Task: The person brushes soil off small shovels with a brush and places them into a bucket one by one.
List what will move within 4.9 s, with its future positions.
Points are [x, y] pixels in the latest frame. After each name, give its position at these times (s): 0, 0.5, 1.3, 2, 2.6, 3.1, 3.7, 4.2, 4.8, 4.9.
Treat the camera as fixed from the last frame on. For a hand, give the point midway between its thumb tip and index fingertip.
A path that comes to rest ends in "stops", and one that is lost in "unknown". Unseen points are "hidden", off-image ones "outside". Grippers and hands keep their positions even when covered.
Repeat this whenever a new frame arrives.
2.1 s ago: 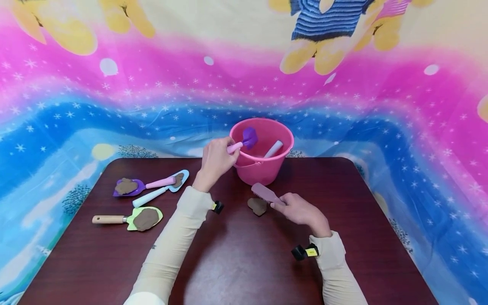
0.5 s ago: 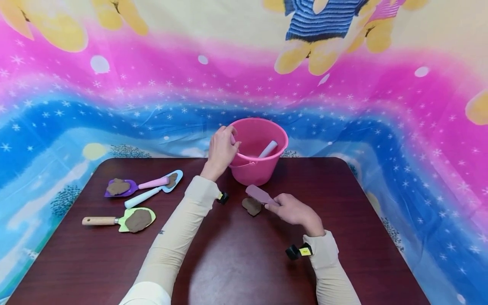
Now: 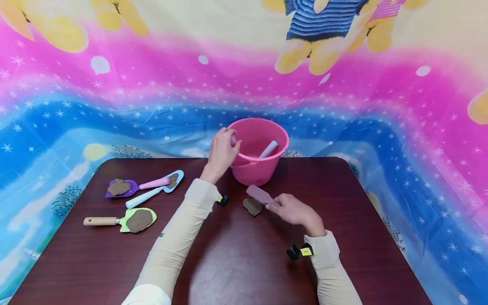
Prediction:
purple shovel with pink handle: [234, 140] [231, 138] [265, 148] stops
green shovel with wooden handle: [122, 221] [122, 221] [122, 221] [122, 221] [122, 221] [120, 223] [129, 230] [146, 223] [185, 212] [192, 209]
flat brown soil clump: [139, 221] [139, 221] [139, 221] [139, 221] [139, 221] [138, 221] [148, 226] [165, 219] [204, 209] [211, 207]
left hand: [242, 137] [237, 133] [208, 159] [157, 182] [114, 208] [114, 226] [123, 234] [141, 229] [177, 220] [183, 216]

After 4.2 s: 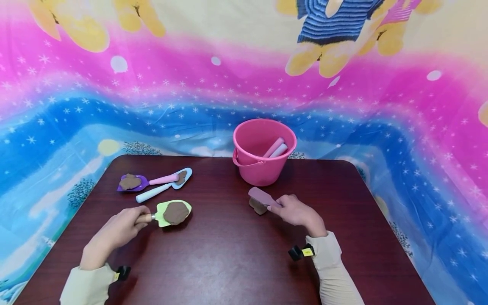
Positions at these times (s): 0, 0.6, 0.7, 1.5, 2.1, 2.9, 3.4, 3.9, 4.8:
green shovel with wooden handle: [158, 216] [196, 206] [203, 203] [226, 190] [227, 188] [226, 189] [225, 189] [222, 189] [220, 188]
mauve cleaning brush: [266, 199] [265, 195] [264, 193] [258, 183] [246, 185] [243, 192] [245, 192] [246, 191] [249, 190]
flat brown soil clump: [176, 213] [215, 203] [221, 202] [244, 191] [253, 186] [249, 187] [251, 187] stops
left hand: [152, 222] [187, 215] [192, 211] [221, 197] [220, 195] [219, 196] [219, 198] [220, 197] [213, 197]
right hand: [274, 214] [273, 211] [274, 210] [263, 200] [252, 206] [250, 211] [252, 212] [254, 211] [256, 210]

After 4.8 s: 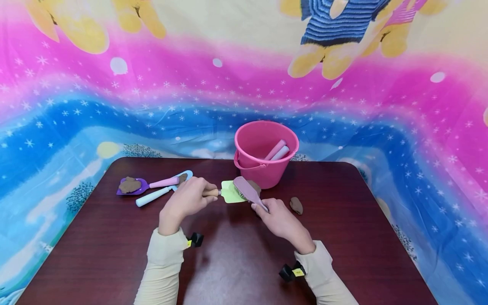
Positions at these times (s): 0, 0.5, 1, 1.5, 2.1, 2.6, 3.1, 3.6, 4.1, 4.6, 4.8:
green shovel with wooden handle: [223, 192] [215, 190] [213, 190] [222, 192] [230, 193] [229, 192] [224, 192] [220, 190] [220, 190] [232, 191] [234, 191]
mauve cleaning brush: [251, 193] [257, 191] [264, 188] [258, 188] [245, 193] [247, 193] [251, 191] [258, 188] [259, 185] [252, 188] [250, 189]
flat brown soil clump: [254, 187] [242, 181] [256, 200] stops
right hand: [258, 214] [265, 211] [271, 206] [264, 208] [253, 213] [254, 213] [258, 211] [265, 208] [264, 205] [258, 209] [257, 210]

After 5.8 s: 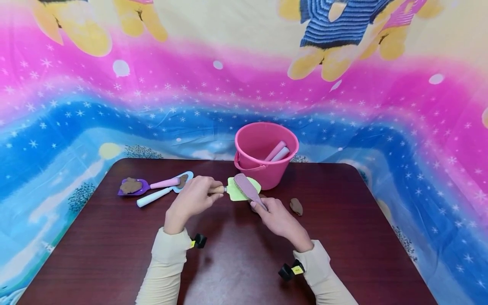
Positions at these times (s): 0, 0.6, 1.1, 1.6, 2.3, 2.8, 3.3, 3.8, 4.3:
green shovel with wooden handle: [229, 189] [220, 188] [214, 187] [214, 188] [219, 186] [224, 188] [227, 188] [232, 188] [235, 187]
mauve cleaning brush: [251, 191] [255, 188] [261, 186] stops
left hand: [224, 196] [216, 191] [211, 191] [209, 196] [216, 192] [221, 196] [224, 195] [230, 195] [234, 194]
right hand: [256, 211] [261, 208] [268, 205] [270, 204] [270, 203] [270, 202] [269, 202] stops

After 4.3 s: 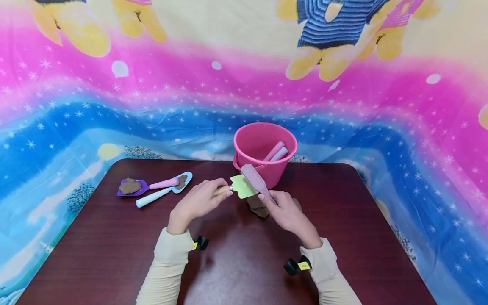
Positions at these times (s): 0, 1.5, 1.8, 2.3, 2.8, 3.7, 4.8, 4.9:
green shovel with wooden handle: [233, 187] [232, 186] [229, 186] [225, 184] [221, 183] [228, 184] [232, 185] [232, 186]
left hand: [232, 194] [226, 196] [222, 196] [224, 193] [221, 188] [226, 193] stops
right hand: [264, 203] [254, 208] [259, 208] [262, 207] [268, 204] [266, 204] [254, 207] [254, 207]

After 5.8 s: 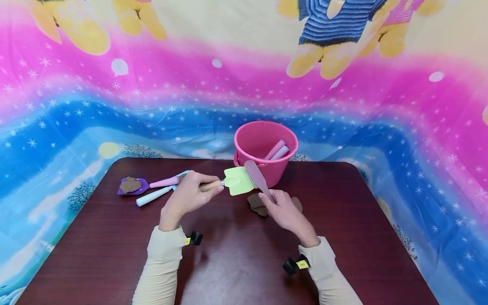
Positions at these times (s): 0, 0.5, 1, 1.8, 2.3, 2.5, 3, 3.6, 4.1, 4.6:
green shovel with wooden handle: [226, 182] [224, 181] [225, 180] [233, 185] [233, 186] [231, 185] [225, 183] [215, 180] [204, 174] [217, 167]
mauve cleaning brush: [259, 180] [263, 178] [263, 178] [251, 185] [247, 186] [249, 186] [254, 181] [258, 180] [256, 186] [253, 203]
left hand: [225, 187] [222, 185] [224, 189] [227, 195] [223, 193] [221, 193] [219, 194] [215, 189] [204, 183] [219, 174]
right hand: [266, 203] [270, 200] [269, 200] [256, 207] [253, 209] [254, 208] [260, 205] [263, 203] [262, 205] [265, 220]

